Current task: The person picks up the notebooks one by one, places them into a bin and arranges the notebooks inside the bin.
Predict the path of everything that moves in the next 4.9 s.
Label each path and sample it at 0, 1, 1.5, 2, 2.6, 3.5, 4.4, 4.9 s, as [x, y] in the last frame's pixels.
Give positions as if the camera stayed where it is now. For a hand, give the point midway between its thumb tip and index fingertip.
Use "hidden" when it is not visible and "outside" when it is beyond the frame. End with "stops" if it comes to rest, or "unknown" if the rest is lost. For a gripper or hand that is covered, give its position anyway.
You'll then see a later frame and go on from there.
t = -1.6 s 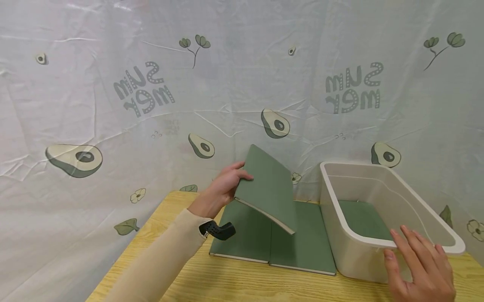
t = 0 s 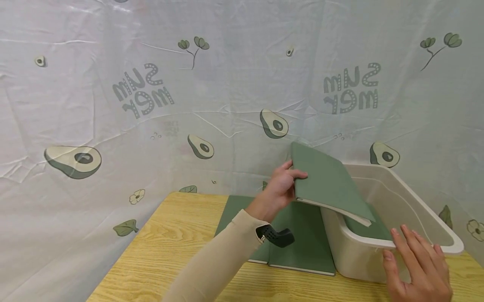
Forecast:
green notebook: [327, 182] [349, 194] [355, 198] [366, 210] [363, 214] stops
left hand: [298, 166] [323, 180] [332, 184] [353, 198] [362, 206] [306, 192] [241, 203] [238, 219]

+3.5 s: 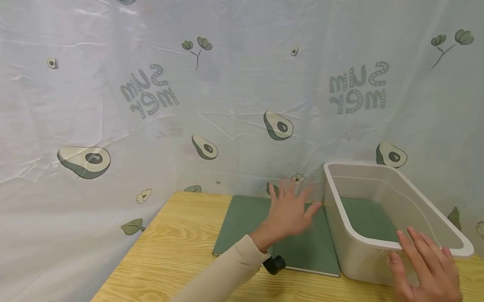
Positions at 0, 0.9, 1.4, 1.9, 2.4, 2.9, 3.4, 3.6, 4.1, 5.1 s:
green notebook: [246, 223] [246, 223] [246, 223] [246, 223] [246, 223] [244, 224] [245, 220] [247, 219] [252, 218] [254, 217]
left hand: [310, 193] [245, 203] [242, 218] [241, 226] [236, 212] [222, 202] [221, 195] [225, 194] [235, 195] [237, 197]

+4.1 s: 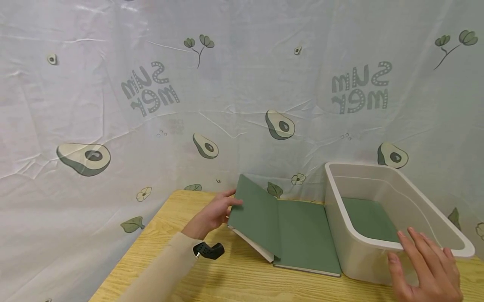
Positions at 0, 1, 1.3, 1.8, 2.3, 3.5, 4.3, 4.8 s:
green notebook: [256, 217] [257, 216] [260, 214] [275, 203] [288, 191] [316, 186] [352, 198] [367, 203]
left hand: [236, 194] [237, 196] [240, 195] [250, 187] [260, 177] [285, 173] [321, 182] [351, 190]

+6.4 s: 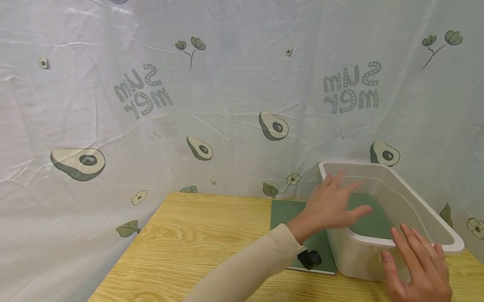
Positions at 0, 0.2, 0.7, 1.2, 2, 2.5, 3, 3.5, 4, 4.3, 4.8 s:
green notebook: [310, 242] [310, 242] [310, 242] [310, 242] [310, 242] [310, 242] [298, 235] [300, 230] stops
left hand: [360, 194] [341, 191] [301, 196] [283, 205] [286, 230] [291, 228] [272, 207] [267, 200] [277, 204] [283, 209] [282, 212]

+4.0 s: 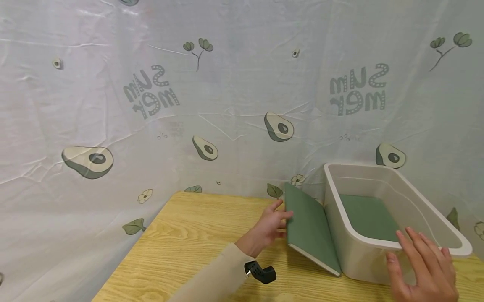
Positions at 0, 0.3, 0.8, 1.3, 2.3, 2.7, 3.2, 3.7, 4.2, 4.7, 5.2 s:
green notebook: [310, 227] [309, 228] [309, 228] [306, 219] [300, 183] [308, 180] [325, 189] [355, 201] [363, 207] [372, 213] [374, 216]
left hand: [282, 205] [287, 209] [287, 213] [282, 204] [272, 170] [278, 168] [296, 175] [329, 187] [347, 195] [359, 203] [364, 211]

